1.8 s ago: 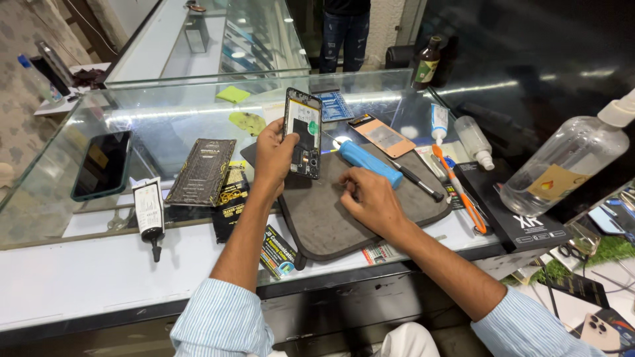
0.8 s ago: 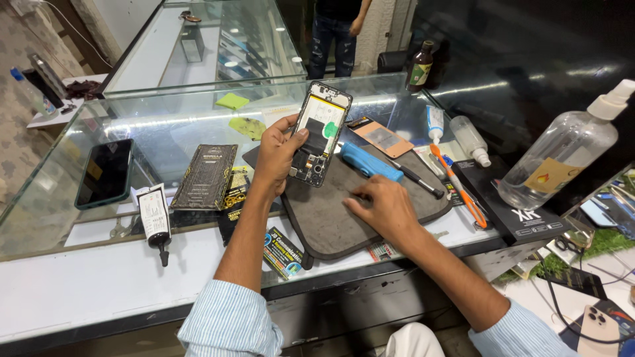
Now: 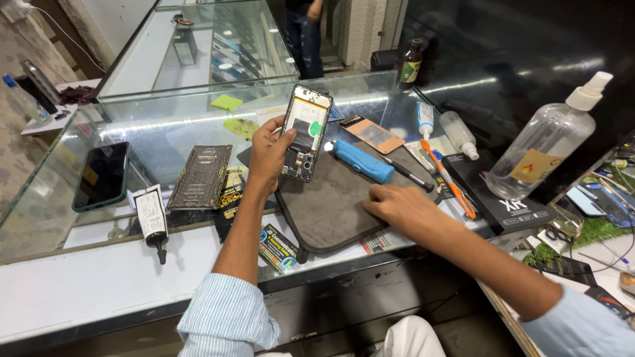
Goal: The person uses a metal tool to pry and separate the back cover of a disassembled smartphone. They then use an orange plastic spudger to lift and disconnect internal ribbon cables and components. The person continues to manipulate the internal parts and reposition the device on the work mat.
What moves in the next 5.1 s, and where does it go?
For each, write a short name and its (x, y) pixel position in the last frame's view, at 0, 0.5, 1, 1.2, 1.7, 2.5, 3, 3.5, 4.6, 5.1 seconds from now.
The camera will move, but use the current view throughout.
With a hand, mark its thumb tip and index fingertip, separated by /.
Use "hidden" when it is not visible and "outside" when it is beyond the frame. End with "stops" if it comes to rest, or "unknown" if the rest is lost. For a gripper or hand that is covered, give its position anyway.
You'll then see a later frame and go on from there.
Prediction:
opened smartphone with exposed battery: (304, 133) (307, 135) (310, 139) (313, 142) (314, 144) (317, 157) stops
small thin metal tool: hidden hidden (368, 211) (372, 211) (376, 188) hidden hidden hidden hidden hidden
left hand: (295, 129)/(296, 117) (295, 132)/(296, 120) (299, 136)/(302, 123) (302, 137)/(304, 125) (303, 142)/(306, 131) (306, 142)/(308, 138) stops
right hand: (382, 211)/(365, 202) (386, 209)/(380, 199) (377, 213)/(377, 206) (383, 212)/(376, 206) (386, 193)/(381, 183) (338, 198)/(332, 189) (337, 197)/(332, 189) (338, 202)/(328, 194) (336, 202)/(326, 196) (341, 200)/(330, 193)

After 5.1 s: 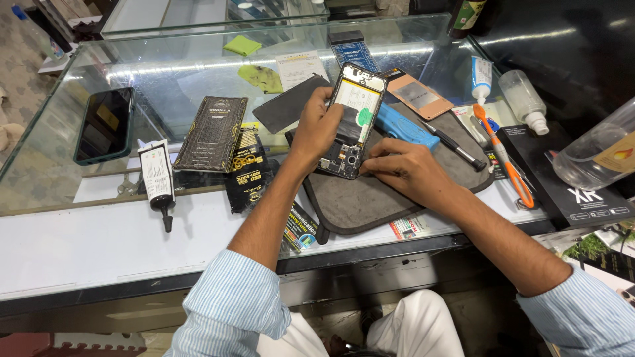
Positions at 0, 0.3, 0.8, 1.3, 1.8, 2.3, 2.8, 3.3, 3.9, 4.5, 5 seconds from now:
left hand: (338, 104)/(340, 97) (340, 104)/(341, 97) (340, 105)/(342, 98) (342, 105)/(341, 98) (343, 104)/(340, 93) (349, 107)/(350, 89) (345, 110)/(345, 98) stops
right hand: (374, 175)/(362, 167) (373, 177)/(361, 169) (380, 160)/(377, 153) (376, 170)/(372, 162) (374, 169)/(370, 159) (376, 161)/(370, 152) (377, 156)/(368, 149) (378, 158)/(368, 148) (372, 164)/(364, 156) (366, 170)/(358, 163) (383, 153)/(375, 145)

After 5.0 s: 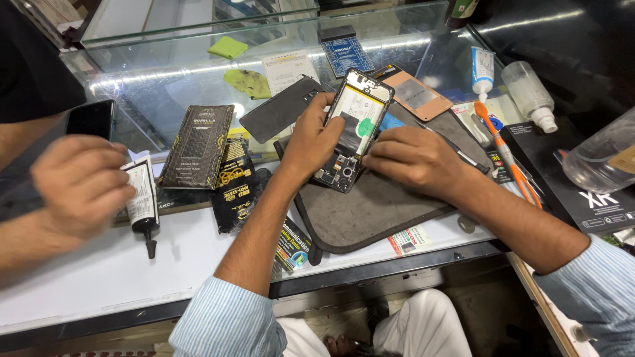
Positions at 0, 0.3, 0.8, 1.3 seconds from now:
opened smartphone with exposed battery: (353, 130) (351, 127) (334, 129) (332, 128)
left hand: (339, 117)/(340, 103) (337, 116)/(338, 102) (341, 113)/(326, 102) (335, 113)/(321, 86)
right hand: (379, 164)/(370, 156) (402, 133)/(387, 126) (384, 147)/(380, 133) (386, 133)/(389, 120)

